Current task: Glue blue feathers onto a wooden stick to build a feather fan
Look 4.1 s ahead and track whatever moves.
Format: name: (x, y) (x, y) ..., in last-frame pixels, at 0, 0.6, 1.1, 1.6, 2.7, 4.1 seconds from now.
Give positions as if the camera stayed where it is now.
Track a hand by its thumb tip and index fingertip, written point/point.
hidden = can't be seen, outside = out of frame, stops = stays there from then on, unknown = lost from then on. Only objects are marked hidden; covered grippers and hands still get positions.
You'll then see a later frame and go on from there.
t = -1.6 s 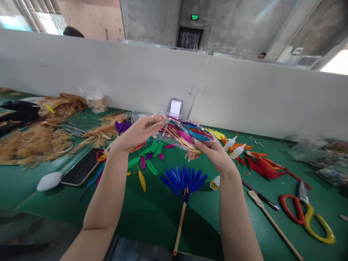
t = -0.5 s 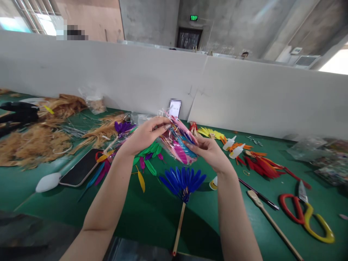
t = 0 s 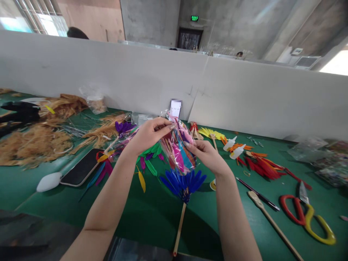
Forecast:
clear plastic bag of multicolored feathers: (178, 146) (180, 144) (180, 145) (183, 149) (186, 151) (180, 160)
left hand: (174, 127)/(176, 129) (171, 124)/(175, 126) (164, 119)/(170, 121) (171, 135)/(178, 134) (186, 136)/(188, 136) (176, 137)/(175, 142)
right hand: (185, 145)/(183, 154) (188, 143)/(186, 149) (188, 144)/(186, 149) (191, 142)/(196, 155) (191, 138)/(197, 152) (189, 135)/(185, 135)

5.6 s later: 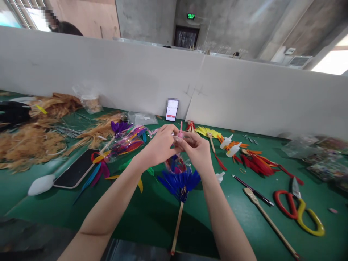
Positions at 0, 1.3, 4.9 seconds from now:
clear plastic bag of multicolored feathers: (177, 158) (165, 151) (138, 144)
single blue feather: hidden (168, 143) (228, 228)
left hand: (182, 147)/(179, 149) (171, 127)/(168, 134) unknown
right hand: (177, 138)/(177, 133) (178, 148)/(174, 139) (220, 228)/(208, 231)

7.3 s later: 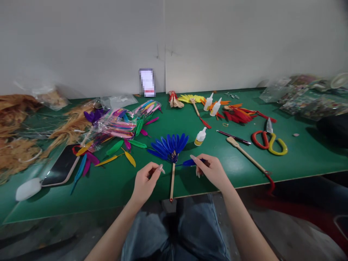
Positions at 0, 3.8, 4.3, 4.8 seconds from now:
single blue feather: (190, 163) (187, 173) (188, 173) (189, 172)
right hand: (192, 157)/(195, 167) (191, 169)/(186, 170) (192, 170)/(187, 170) (191, 166)/(188, 165)

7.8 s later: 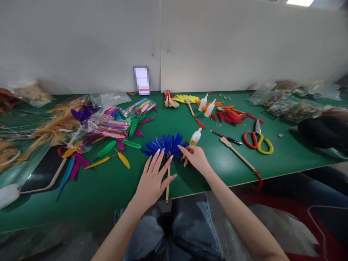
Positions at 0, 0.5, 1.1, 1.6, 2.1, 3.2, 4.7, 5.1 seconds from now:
small glue bottle with yellow label: (196, 137) (196, 137) (196, 137) (196, 137) (196, 137) (196, 137) (195, 136) (201, 127)
right hand: (178, 146)/(183, 155) (181, 146)/(185, 155) (182, 144)/(186, 152) (182, 143)/(186, 151) (182, 143)/(186, 151) (184, 143)/(186, 149) (189, 142)/(193, 140) (194, 132)/(198, 131)

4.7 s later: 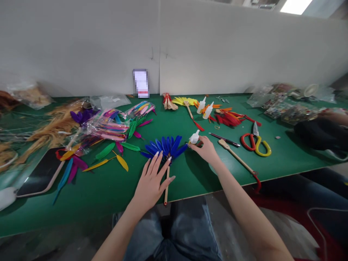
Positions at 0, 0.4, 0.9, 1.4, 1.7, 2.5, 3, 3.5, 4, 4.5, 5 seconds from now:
single blue feather: (181, 149) (181, 149) (181, 149) (181, 149) (181, 148) (182, 149) (182, 150) (182, 150) (183, 151) (183, 155) (180, 157)
small glue bottle with yellow label: (194, 138) (200, 129) stops
right hand: (188, 144)/(192, 142) (193, 134)/(197, 133) (199, 132)/(204, 137) (176, 136)/(181, 142) (181, 139)/(184, 143) (182, 139)/(185, 144) (182, 137)/(185, 144) (181, 139)/(184, 145) (181, 138)/(184, 145) (182, 144)/(185, 147) (186, 157)/(184, 156)

